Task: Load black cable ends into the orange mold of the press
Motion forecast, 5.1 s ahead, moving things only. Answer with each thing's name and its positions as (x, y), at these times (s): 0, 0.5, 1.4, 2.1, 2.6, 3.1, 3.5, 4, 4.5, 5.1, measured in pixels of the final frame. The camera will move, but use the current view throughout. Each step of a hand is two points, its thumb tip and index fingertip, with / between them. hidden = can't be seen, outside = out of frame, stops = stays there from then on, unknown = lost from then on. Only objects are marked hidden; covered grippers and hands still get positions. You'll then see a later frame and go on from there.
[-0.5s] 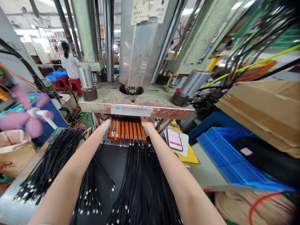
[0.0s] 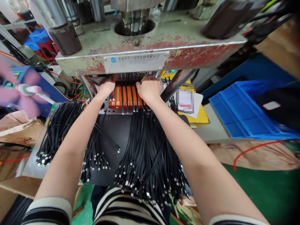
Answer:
pair of flat black cables: (106, 135) (106, 135) (106, 135) (106, 135) (102, 134) (100, 110) (114, 94) (113, 90) (113, 97) (107, 87)
bunch of molded black cables: (126, 98) (128, 96) (142, 117) hidden hidden hidden hidden hidden hidden hidden
right hand: (136, 80)/(140, 81) (138, 77)/(140, 80) (151, 113)/(165, 100) (221, 162)/(227, 167) (104, 136)/(106, 136) (107, 100)/(109, 102) (113, 80)/(112, 82) (116, 83)/(116, 84) (126, 96)/(128, 95) (151, 116)/(153, 121)

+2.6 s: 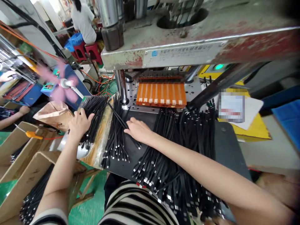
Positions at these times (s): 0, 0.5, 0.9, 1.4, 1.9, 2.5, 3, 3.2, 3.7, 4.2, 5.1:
pair of flat black cables: (125, 127) (129, 103) (143, 89) (143, 86) (142, 92) (147, 81) stops
pair of flat black cables: hidden hidden hidden hidden hidden (178, 134) (207, 93) (191, 91) (174, 75) (156, 84) (156, 84)
left hand: (93, 113)/(82, 109) (116, 108)/(116, 105) (137, 102)/(142, 101) (145, 104)/(148, 93) (143, 78)/(144, 77) (129, 100)/(130, 104) (191, 101)/(179, 105) (196, 96)/(170, 103) (176, 81)/(172, 69) (151, 110)/(156, 97) (123, 109)/(121, 109)
right hand: (126, 130)/(128, 130) (136, 94)/(136, 97) (143, 76)/(141, 78) (146, 79)/(144, 80) (155, 92)/(157, 92) (183, 116)/(184, 122) (182, 98)/(187, 101) (173, 105)/(167, 111) (154, 87)/(153, 90) (154, 87)/(151, 86) (176, 123)/(180, 128)

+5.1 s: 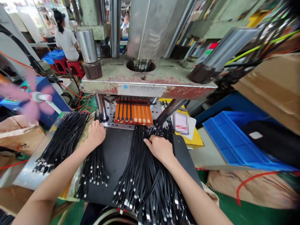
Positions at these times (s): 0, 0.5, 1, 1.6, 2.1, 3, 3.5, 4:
pair of flat black cables: (151, 133) (142, 134) (143, 116) (138, 111) (140, 116) (138, 111) stops
pair of flat black cables: hidden hidden hidden hidden hidden (155, 149) (153, 148) (145, 125)
left hand: (104, 128)/(102, 128) (142, 124)/(143, 127) (168, 95)/(144, 101) (134, 127)/(140, 123) (140, 122)/(141, 113) (98, 123)/(94, 124) (98, 126)/(95, 126) (141, 127)/(131, 135)
right hand: (148, 140)/(152, 144) (139, 136)/(139, 140) (134, 137)/(133, 139) (136, 108)/(136, 110) (140, 106)/(137, 105) (155, 147)/(156, 150) (155, 149)/(156, 153) (154, 129)/(154, 133)

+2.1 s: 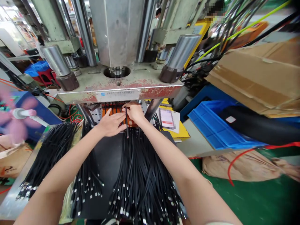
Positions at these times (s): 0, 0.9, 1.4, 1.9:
pair of flat black cables: hidden (145, 149) (143, 148) (127, 129)
left hand: (127, 125)/(127, 116) (88, 132)/(83, 133) (87, 135)/(84, 136) (123, 131)/(116, 140)
right hand: (125, 109)/(123, 109) (145, 147)/(147, 150) (146, 149)/(147, 153) (135, 132)/(137, 136)

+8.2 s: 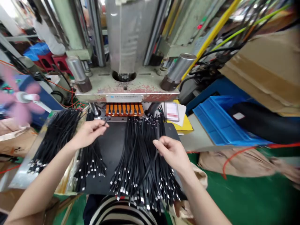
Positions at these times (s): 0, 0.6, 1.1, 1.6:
pair of flat black cables: (155, 153) (124, 129) (98, 139) (99, 145)
left hand: (105, 128)/(107, 129) (128, 126)/(122, 137) (86, 116)/(84, 122) (84, 125)/(78, 117)
right hand: (153, 139)/(161, 151) (122, 132)/(125, 142) (114, 155)/(116, 156) (129, 164)/(124, 162)

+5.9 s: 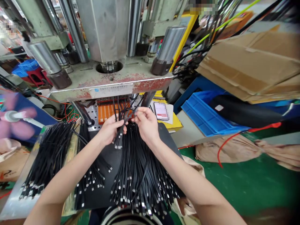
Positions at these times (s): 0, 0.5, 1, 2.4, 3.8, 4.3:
pair of flat black cables: (100, 157) (100, 157) (100, 157) (100, 157) (106, 106) (107, 106)
bunch of molded black cables: (123, 122) (133, 141) (139, 164) (8, 137) hidden hidden
left hand: (128, 121)/(125, 117) (133, 149)/(135, 148) (136, 164)/(141, 162) (36, 153)/(34, 151) (98, 119)/(97, 115) (104, 131)/(108, 122)
right hand: (134, 111)/(136, 109) (172, 120)/(170, 124) (173, 156)/(170, 155) (133, 154)/(129, 151) (102, 108)/(106, 112) (104, 110)/(104, 110)

